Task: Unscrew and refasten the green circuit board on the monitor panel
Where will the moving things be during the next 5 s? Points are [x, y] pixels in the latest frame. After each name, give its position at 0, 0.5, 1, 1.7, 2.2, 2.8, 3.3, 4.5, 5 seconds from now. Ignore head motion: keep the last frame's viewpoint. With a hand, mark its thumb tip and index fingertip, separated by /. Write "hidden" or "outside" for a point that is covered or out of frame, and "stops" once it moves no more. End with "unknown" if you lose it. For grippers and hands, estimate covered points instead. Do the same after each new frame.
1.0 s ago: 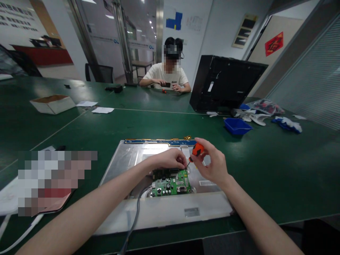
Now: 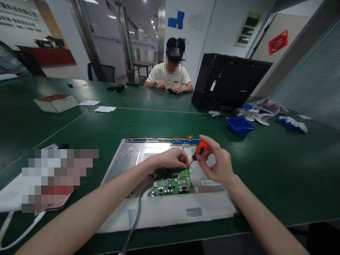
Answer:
right hand: [198, 156]/[199, 137] [195, 156]/[201, 139] [197, 154]/[204, 137] [200, 152]/[206, 140] [199, 152]/[203, 140] [199, 151]/[206, 140] [200, 152]/[199, 139] [203, 153]/[212, 140] [199, 151]/[206, 140]

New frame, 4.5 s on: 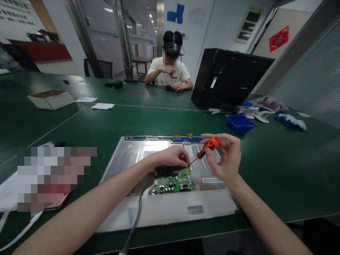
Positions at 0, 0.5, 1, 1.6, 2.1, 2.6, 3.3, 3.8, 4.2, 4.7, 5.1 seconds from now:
orange and black screwdriver: [205, 149] [202, 149] [203, 150] [205, 150] [204, 150] [202, 149] [203, 149] [201, 149] [203, 153] [198, 146] [199, 146]
right hand: [205, 151]/[215, 137] [201, 149]/[208, 137] [199, 152]/[209, 139] [201, 150]/[211, 138] [201, 151]/[208, 139] [202, 150]/[205, 136] [199, 152]/[206, 138] [201, 151]/[204, 136] [198, 153]/[207, 142] [201, 149]/[201, 135] [198, 147]/[200, 137]

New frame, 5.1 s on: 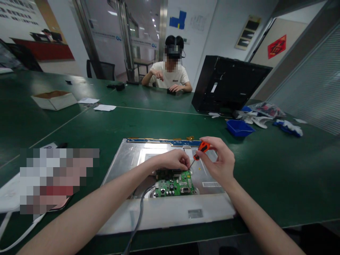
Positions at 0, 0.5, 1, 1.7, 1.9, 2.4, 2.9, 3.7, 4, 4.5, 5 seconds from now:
right hand: [199, 151]/[202, 142] [193, 141]/[205, 144] [193, 151]/[199, 148] [195, 147]/[199, 146] [201, 152]/[195, 144] [199, 152]/[194, 143] [197, 152]/[193, 144] [199, 151]/[193, 144] [195, 149]/[195, 145] [195, 149]/[196, 146] [194, 151]/[198, 145]

